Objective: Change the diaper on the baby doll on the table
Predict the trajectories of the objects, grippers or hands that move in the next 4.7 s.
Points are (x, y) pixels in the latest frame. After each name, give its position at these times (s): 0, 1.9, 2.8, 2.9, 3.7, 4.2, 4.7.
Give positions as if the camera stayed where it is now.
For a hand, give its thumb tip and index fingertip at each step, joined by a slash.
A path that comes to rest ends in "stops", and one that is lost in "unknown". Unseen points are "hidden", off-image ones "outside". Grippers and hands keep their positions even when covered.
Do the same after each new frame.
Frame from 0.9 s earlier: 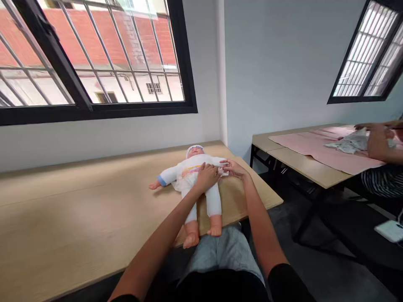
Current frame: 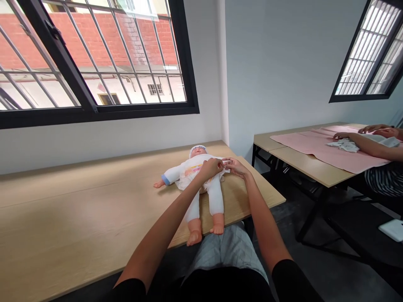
left hand: (223, 168)/(223, 169) (216, 172)/(214, 168) (207, 164)/(210, 164) (213, 166)/(213, 168) (187, 165)/(190, 165) (182, 189)/(182, 188) (181, 179)/(178, 183)
right hand: (224, 168)/(223, 162) (213, 168)/(217, 160) (220, 162)/(221, 162) (220, 164)/(221, 163) (221, 169)/(220, 170) stops

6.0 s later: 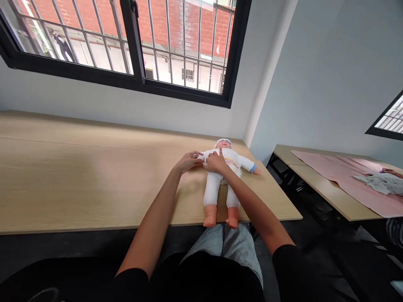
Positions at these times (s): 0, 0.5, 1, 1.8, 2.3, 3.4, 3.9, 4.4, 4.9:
left hand: (204, 161)/(202, 155) (214, 161)/(212, 159) (221, 161)/(218, 164) stops
right hand: (205, 165)/(205, 164) (217, 166)/(218, 158) (218, 167)/(219, 157) (250, 166)/(252, 163) (253, 164)/(254, 165) (256, 159)/(252, 163) (245, 161)/(245, 168) stops

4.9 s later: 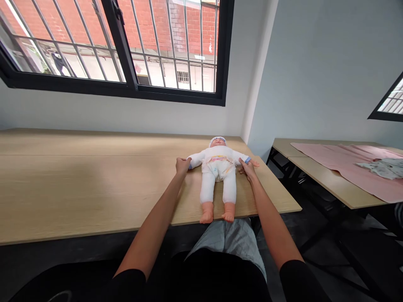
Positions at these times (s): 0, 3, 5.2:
white diaper with colorful print: (219, 164) (219, 164) (222, 172)
left hand: (190, 159)/(185, 160) (207, 163)/(204, 153) (208, 164)/(206, 160)

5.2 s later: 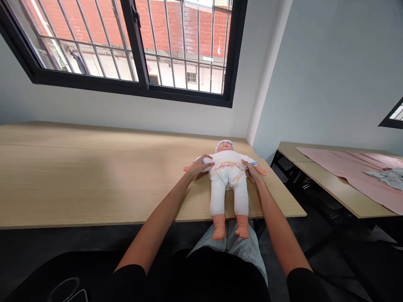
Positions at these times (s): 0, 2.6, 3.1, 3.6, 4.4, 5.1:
baby doll in white suit and blue hat: (227, 168) (224, 161) (223, 208) (226, 204) (227, 198) (228, 205)
white diaper with colorful print: (228, 172) (224, 167) (221, 242) (223, 235) (226, 225) (225, 236)
right hand: (241, 161)/(240, 162) (241, 155)/(236, 156) (252, 187)/(245, 176) unknown

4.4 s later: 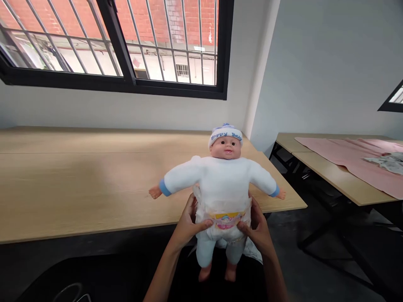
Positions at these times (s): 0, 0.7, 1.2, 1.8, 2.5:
baby doll in white suit and blue hat: (224, 195) (226, 203) (227, 198) (231, 199) (232, 204)
white diaper with colorful print: (224, 222) (224, 234) (225, 230) (229, 235) (230, 239)
left hand: (214, 218)/(203, 186) (215, 226)/(199, 191) (215, 224)/(200, 188) (225, 236)/(205, 195) (212, 236)/(203, 200)
right hand: (239, 222)/(248, 192) (241, 231)/(251, 201) (240, 228)/(249, 201) (250, 229)/(256, 207) (255, 231)/(256, 210)

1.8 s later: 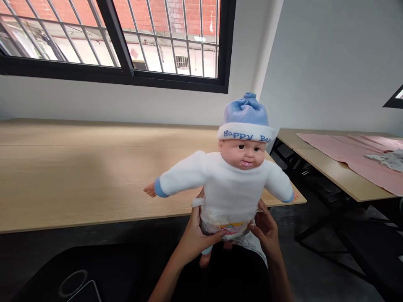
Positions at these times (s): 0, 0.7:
left hand: (225, 230)/(206, 190) (212, 230)/(204, 195)

